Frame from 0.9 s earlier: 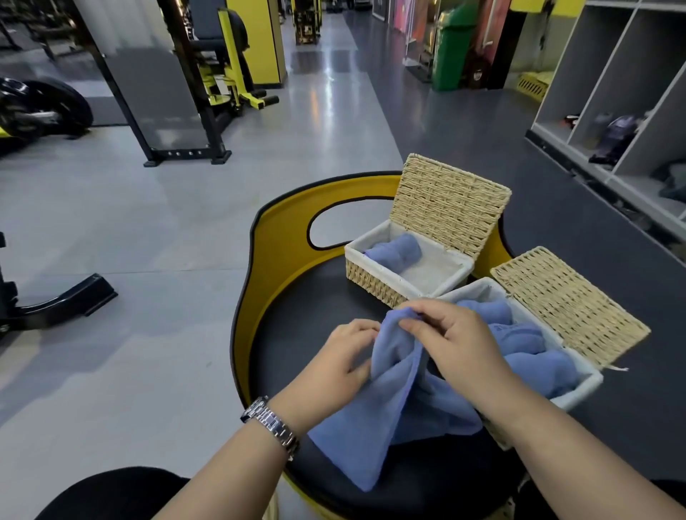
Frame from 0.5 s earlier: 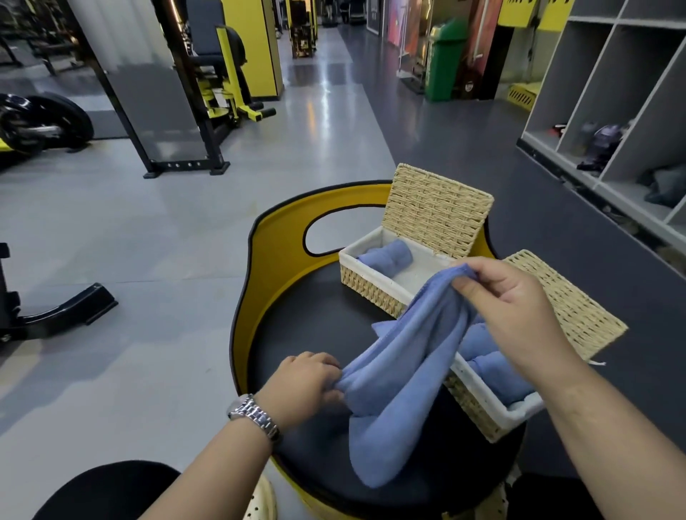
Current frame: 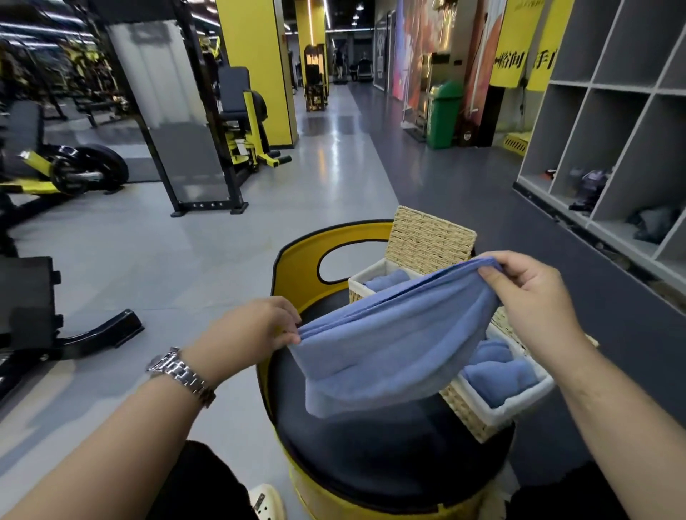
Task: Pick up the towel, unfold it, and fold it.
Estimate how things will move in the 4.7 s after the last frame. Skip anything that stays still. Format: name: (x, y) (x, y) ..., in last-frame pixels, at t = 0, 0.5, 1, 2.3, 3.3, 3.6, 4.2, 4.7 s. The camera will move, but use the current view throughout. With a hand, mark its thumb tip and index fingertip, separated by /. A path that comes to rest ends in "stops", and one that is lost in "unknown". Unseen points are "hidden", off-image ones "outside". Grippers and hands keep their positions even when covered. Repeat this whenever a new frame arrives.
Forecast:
blue towel: (391, 343) (478, 402) (436, 398) (384, 363) (348, 367) (348, 380) (341, 385) (347, 373)
left hand: (300, 333)/(297, 337) (397, 400)/(415, 376) (363, 404)/(365, 403) (241, 297)/(255, 302) (282, 354)/(286, 354) (263, 421)/(271, 417) (277, 389)/(281, 386) (296, 372)/(289, 368)
right hand: (482, 264)/(472, 263) (475, 287)/(459, 286) (466, 284)/(452, 283) (514, 297)/(499, 291) (422, 342)/(414, 339) (427, 408)/(422, 414) (319, 349)/(312, 345) (311, 333)/(303, 339)

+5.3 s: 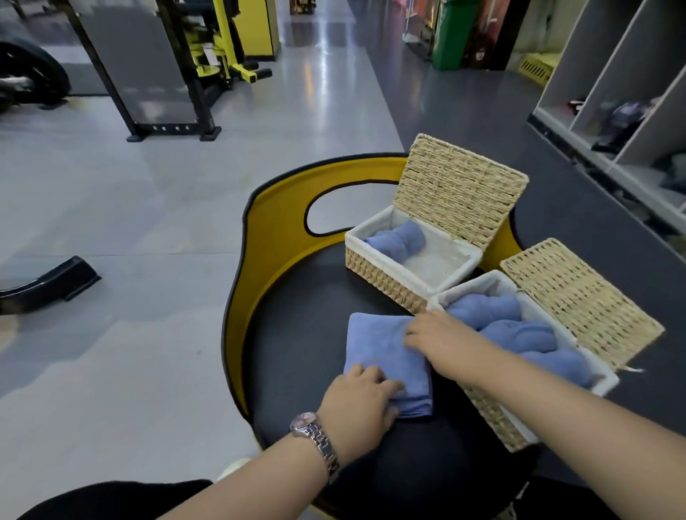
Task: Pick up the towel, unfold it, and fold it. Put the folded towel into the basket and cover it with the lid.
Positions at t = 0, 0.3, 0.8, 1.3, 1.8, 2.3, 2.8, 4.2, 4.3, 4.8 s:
blue towel: (386, 359) (369, 375) (369, 385) (374, 386) (375, 419) (423, 308) (424, 247) (430, 255) (430, 255) hidden
woven basket lid: (459, 191) (459, 191) (459, 191) (459, 191) (459, 191) (459, 191) (459, 191) (446, 197) (426, 202) (415, 245)
left hand: (396, 411)/(399, 393) (341, 382)/(334, 388) (340, 381)/(328, 348) (332, 407)/(338, 389) (350, 443)/(350, 400) (405, 335)/(412, 301) (407, 259)/(402, 241) (420, 301)/(435, 283) (417, 302)/(434, 284) (429, 355)/(458, 323)
right hand: (427, 354)/(424, 359) (412, 379)/(406, 392) (390, 376)/(384, 330) (428, 374)/(416, 378) (416, 434)/(394, 393) (457, 302)/(448, 297) (450, 235)/(442, 236) (507, 197)/(500, 190) (483, 222)/(474, 216) (554, 294)/(538, 279)

